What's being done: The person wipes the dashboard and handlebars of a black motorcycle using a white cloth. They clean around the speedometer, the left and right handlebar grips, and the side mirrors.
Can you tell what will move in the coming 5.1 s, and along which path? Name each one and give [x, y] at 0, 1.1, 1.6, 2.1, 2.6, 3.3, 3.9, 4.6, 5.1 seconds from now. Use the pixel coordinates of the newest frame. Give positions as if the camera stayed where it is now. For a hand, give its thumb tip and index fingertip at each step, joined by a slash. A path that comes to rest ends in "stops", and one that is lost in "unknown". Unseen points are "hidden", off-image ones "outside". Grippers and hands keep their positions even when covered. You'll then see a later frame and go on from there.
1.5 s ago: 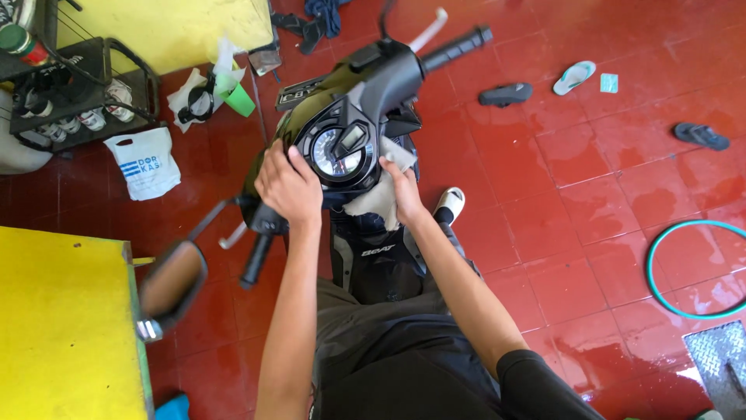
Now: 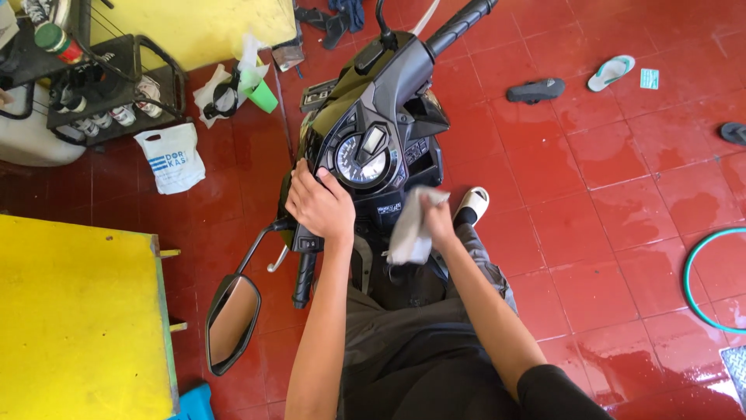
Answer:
white cloth: [411, 225] [408, 147] [422, 204] [413, 183] [423, 142] [426, 194] [424, 205] [407, 233] [399, 266]
black motorcycle handlebar with dashboard: [359, 152] [363, 154] [359, 154] [360, 157] [363, 157] [378, 149] [367, 139] [384, 153] [407, 142]
left hand: [321, 170]/[304, 161] [321, 174]/[305, 162] [317, 173]/[303, 161] [318, 175]/[302, 165] [322, 174]/[306, 163] [342, 145]/[322, 129] [316, 232]/[292, 225] [273, 202]/[271, 194] [274, 94]/[282, 89]
right hand: [420, 196]/[419, 197] [402, 148]/[401, 147] [421, 195]/[419, 194] [411, 199]/[410, 194] [417, 147]/[413, 137] [421, 187]/[416, 182] [418, 201]/[413, 196] [402, 228]/[396, 226] [400, 272]/[394, 265]

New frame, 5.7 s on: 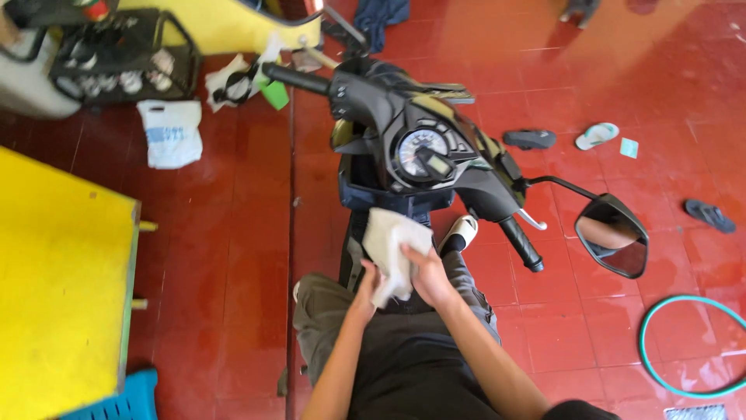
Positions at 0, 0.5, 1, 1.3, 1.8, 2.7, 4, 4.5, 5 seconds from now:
white cloth: [393, 247] [356, 239] [358, 272] [336, 244] [338, 149] [348, 162] [273, 136] [289, 103] [272, 150]
black motorcycle handlebar with dashboard: [427, 149] [427, 149] [427, 149] [427, 149] [410, 155] [408, 153] [407, 157] [409, 153] [401, 158]
left hand: [359, 261]/[386, 256] [355, 261]/[341, 241] [335, 283]/[357, 274] [332, 229]/[331, 246] [364, 156]/[352, 144] [354, 177]/[365, 195] [280, 137]/[282, 139] [296, 83]/[305, 89] [275, 121]/[280, 133]
right hand: [399, 246]/[400, 234] [366, 239]/[362, 226] [353, 250]/[344, 243] [432, 155]/[420, 136] [428, 143]/[443, 114] [425, 143]/[441, 116] [426, 148]/[437, 124] [425, 145]/[437, 121] [409, 147]/[417, 121]

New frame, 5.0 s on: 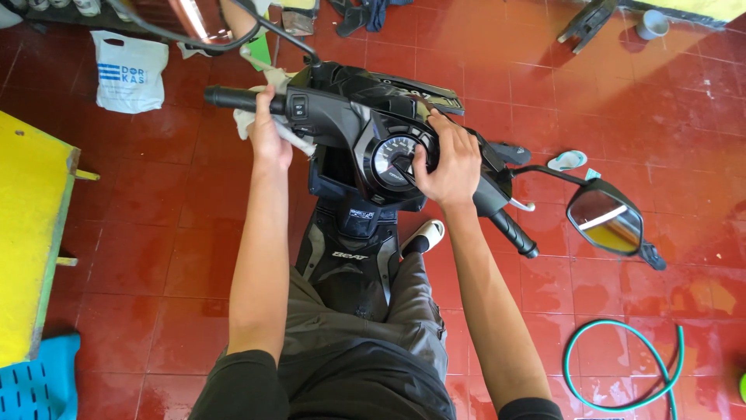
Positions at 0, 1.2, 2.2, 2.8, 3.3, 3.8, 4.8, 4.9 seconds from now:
white cloth: [262, 117] [298, 200] [422, 241] [436, 91] [434, 104] [430, 124] [473, 185] [485, 209]
black motorcycle handlebar with dashboard: [402, 152] [397, 148] [406, 141] [393, 120] [400, 133] [375, 141] [414, 158] [419, 167]
left hand: [271, 84]/[273, 98] [281, 176]/[290, 176] [379, 240]/[385, 219] [397, 95]/[391, 76] [413, 100]/[402, 99] [383, 119]/[379, 109] [422, 117]/[412, 123] [424, 123]/[415, 128]
right hand: [416, 144]/[429, 117] [422, 132]/[423, 105] [443, 241]/[451, 225] [436, 114]/[427, 84] [428, 101]/[435, 99] [427, 160]/[425, 134] [493, 205]/[479, 192] [499, 228]/[488, 215]

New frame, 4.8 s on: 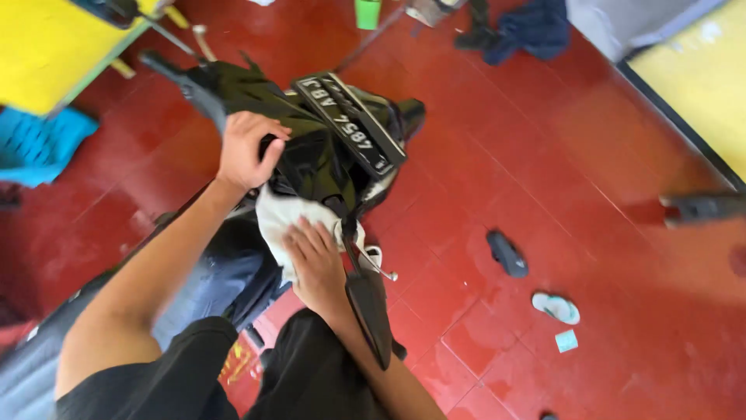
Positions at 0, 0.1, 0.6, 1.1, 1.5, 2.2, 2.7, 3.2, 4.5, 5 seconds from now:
white cloth: [291, 228] [301, 256] [354, 296] [430, 247] [444, 244] [393, 260] [374, 285] [384, 288] [410, 265] [410, 259]
black motorcycle handlebar with dashboard: [280, 169] [277, 179] [271, 181] [258, 152] [272, 171] [286, 159] [305, 155] [309, 147] [302, 173] [264, 189]
left hand: [282, 140]/[284, 140] [280, 146]/[282, 146] [255, 239]/[253, 232] [338, 260]/[314, 258] [369, 278]/[338, 276] [360, 276]/[354, 284] [410, 279]/[400, 289] [391, 288]/[363, 295] [362, 286]/[380, 293] [363, 285]/[372, 293]
right hand: [299, 257]/[282, 236] [303, 280]/[288, 261] [392, 302]/[363, 287] [439, 237]/[432, 242] [446, 226]/[433, 227] [372, 238]/[367, 250] [366, 240]/[374, 250] [379, 235]/[385, 248] [392, 277]/[390, 266] [393, 269]/[388, 261]

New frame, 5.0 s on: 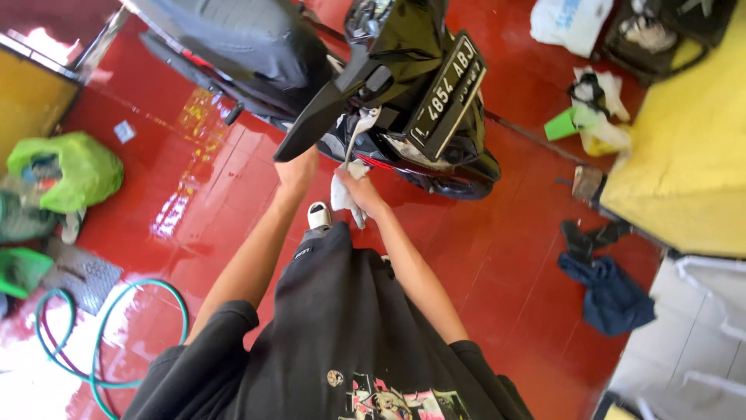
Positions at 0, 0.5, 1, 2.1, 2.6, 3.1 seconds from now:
white cloth: [346, 190] [357, 193] [354, 222] [382, 209] [352, 219] [370, 240]
left hand: [314, 146]/[309, 163] [326, 173]/[308, 153] [335, 191]/[334, 181] [288, 183]/[304, 162] [311, 178]/[321, 161] [322, 187]/[333, 186]
right hand: [334, 171]/[340, 174] [343, 175]/[352, 176] [345, 210]/[357, 208] [353, 224]/[356, 207] [365, 214]/[370, 212] [388, 234]/[381, 229]

